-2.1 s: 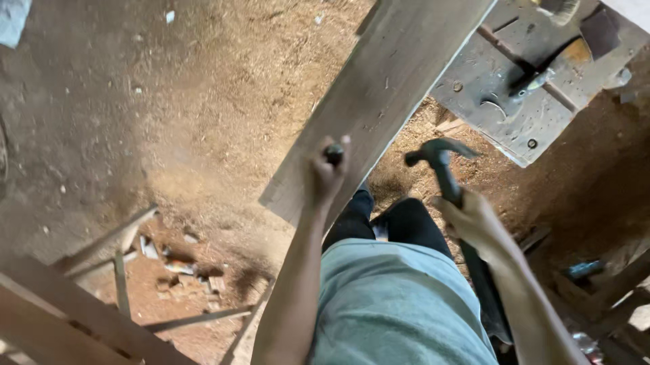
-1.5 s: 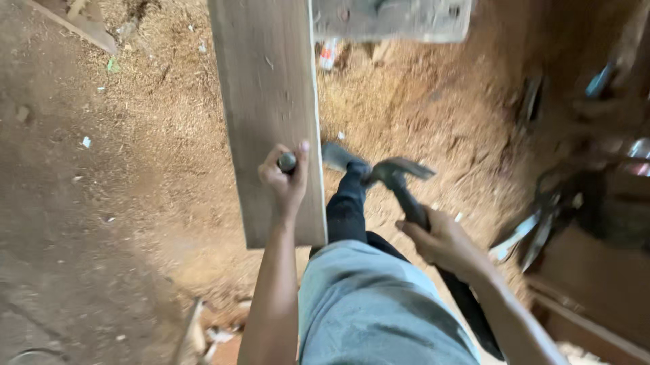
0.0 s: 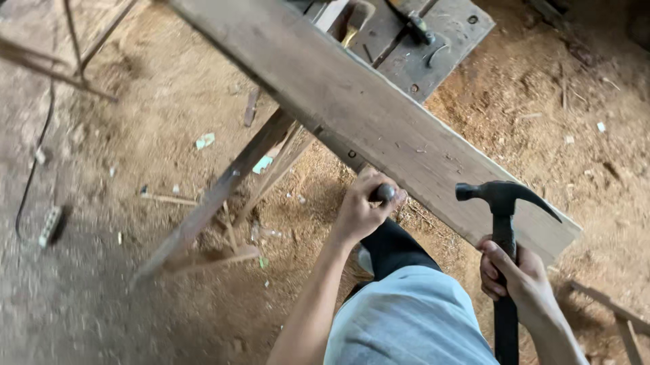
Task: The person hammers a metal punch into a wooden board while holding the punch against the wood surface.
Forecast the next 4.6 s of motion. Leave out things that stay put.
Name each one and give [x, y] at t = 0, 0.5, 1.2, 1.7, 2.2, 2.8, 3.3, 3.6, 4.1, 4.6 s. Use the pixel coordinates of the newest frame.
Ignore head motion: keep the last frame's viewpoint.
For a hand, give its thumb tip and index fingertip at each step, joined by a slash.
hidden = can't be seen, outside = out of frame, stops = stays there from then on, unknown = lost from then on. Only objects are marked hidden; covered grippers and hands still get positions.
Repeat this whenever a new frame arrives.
claw hammer with black handle: [505, 255] [399, 255] [333, 323] outside outside outside outside outside outside outside
metal punch (chisel) with dark handle: [382, 194] [284, 147] [381, 209] [508, 323] [536, 357] outside outside [539, 362] [542, 364] [540, 358]
left hand: [403, 195]/[392, 196] [304, 159]/[297, 162] [383, 226]/[383, 217] [517, 343]/[512, 329] outside outside outside outside outside outside
right hand: [491, 246]/[482, 252] [385, 252]/[386, 250] [333, 305]/[333, 302] outside outside outside outside outside outside outside

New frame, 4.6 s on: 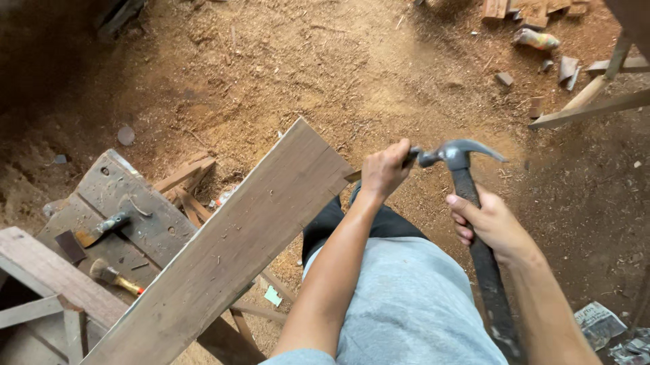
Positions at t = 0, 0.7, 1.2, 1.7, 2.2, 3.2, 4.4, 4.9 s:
claw hammer with black handle: [474, 223] [475, 224] [487, 201] [498, 191] [484, 204] [479, 197] [493, 194] [503, 189]
left hand: [419, 151]/[407, 151] [412, 169]/[402, 155] [410, 147]/[396, 150] [406, 151]/[398, 149] [404, 148]/[393, 146] [412, 148]/[404, 140] [422, 147]/[413, 139] [422, 145]/[415, 136]
right hand: [454, 202]/[462, 205] [445, 205]/[456, 209] [461, 186]/[467, 188] [464, 183]/[478, 188] [455, 187]/[469, 193] [453, 181]/[462, 187] [467, 178]/[474, 180] [475, 173]/[483, 176]

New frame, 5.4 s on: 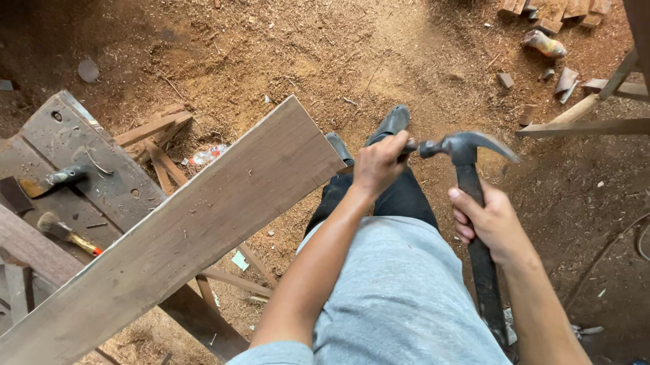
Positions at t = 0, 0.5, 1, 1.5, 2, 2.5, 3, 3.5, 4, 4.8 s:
claw hammer with black handle: [474, 215] [478, 225] [490, 232] [482, 245] [462, 243] [496, 271] [481, 268] [481, 276] [452, 270] [453, 267]
metal punch (chisel) with dark handle: [382, 157] [379, 163] [382, 167] [377, 173] [380, 174] [386, 180] [388, 178] [383, 186] [378, 183] [384, 181]
left hand: [413, 148]/[406, 141] [410, 159]/[405, 148] [412, 170]/[405, 161] [407, 173]/[403, 164] [410, 168]/[402, 168] [419, 173]/[402, 177] [418, 178]/[408, 177] [413, 192]/[403, 188] [409, 189]/[406, 180] [413, 182]/[411, 176]
right hand: [456, 196]/[461, 200] [458, 210]/[461, 214] [463, 213]/[465, 215] [458, 227]/[460, 228] [441, 226]/[449, 235] [470, 254]/[471, 255] [456, 250]/[459, 251] [461, 256]/[464, 270] [435, 248]/[438, 250] [436, 253]/[440, 258]

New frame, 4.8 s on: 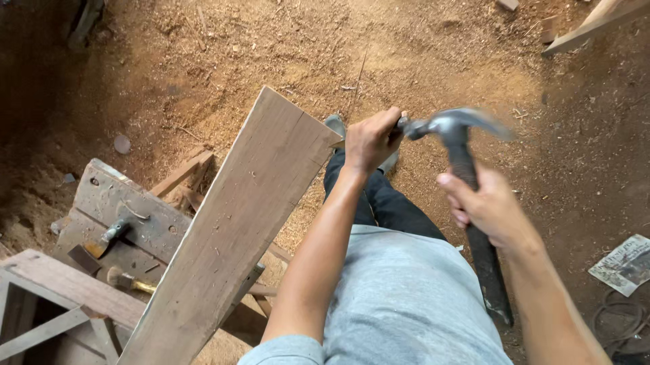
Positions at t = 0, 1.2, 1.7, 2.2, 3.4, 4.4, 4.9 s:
claw hammer with black handle: [470, 195] [464, 199] [483, 195] [467, 206] [457, 207] [451, 198] [476, 187]
metal punch (chisel) with dark handle: [373, 135] [361, 142] [363, 141] [364, 153] [355, 157] [357, 143] [358, 143]
left hand: [404, 125]/[398, 119] [393, 125]/[384, 124] [393, 132]/[381, 135] [391, 137]/[375, 148] [385, 150]/[375, 148] [386, 123]/[370, 136] [385, 122]/[373, 131]
right hand: [446, 186]/[454, 191] [437, 180]/[449, 184] [444, 185]/[452, 187] [442, 202]/[449, 202] [429, 197]/[438, 205] [434, 177]/[438, 197] [449, 163]/[452, 183]

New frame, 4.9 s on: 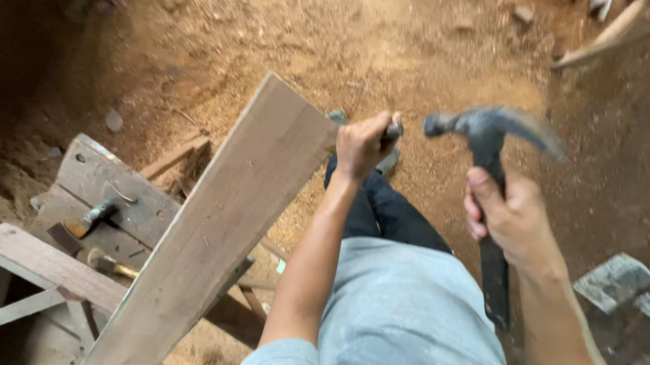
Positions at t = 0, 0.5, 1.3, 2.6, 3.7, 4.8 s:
claw hammer with black handle: [492, 198] [474, 183] [478, 175] [453, 189] [462, 181] [475, 175]
metal punch (chisel) with dark handle: [368, 139] [372, 132] [363, 134] [359, 137] [364, 132] [356, 125]
left hand: [399, 120]/[386, 128] [406, 113]/[396, 110] [396, 114]/[389, 111] [392, 120]/[389, 117] [399, 121]/[394, 113] [391, 107]/[378, 110]
right hand: [465, 170]/[465, 191] [453, 153]/[457, 173] [456, 145]/[462, 164] [436, 163]/[442, 181] [444, 154]/[448, 173] [456, 151]/[454, 172]

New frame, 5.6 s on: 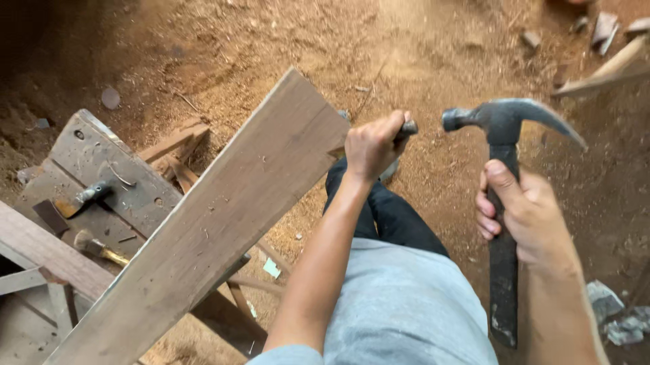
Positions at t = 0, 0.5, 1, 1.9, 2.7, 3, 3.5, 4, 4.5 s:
claw hammer with black handle: [503, 195] [495, 196] [487, 213] [507, 213] [507, 223] [505, 229] [492, 237] [475, 202] [519, 193]
left hand: [409, 123]/[402, 122] [412, 123]/[400, 126] [410, 129]/[401, 133] [417, 125]/[406, 128] [418, 130]/[408, 140] [414, 129]/[400, 139] [414, 127]/[405, 135] [416, 130]/[409, 129] [418, 122]/[410, 123]
right hand: [488, 164]/[480, 186] [478, 170]/[475, 187] [480, 188]/[475, 208] [489, 182]/[479, 201] [483, 189]/[475, 208] [482, 196]/[477, 213] [472, 202]/[468, 222] [465, 179]/[464, 191] [506, 162]/[490, 183]

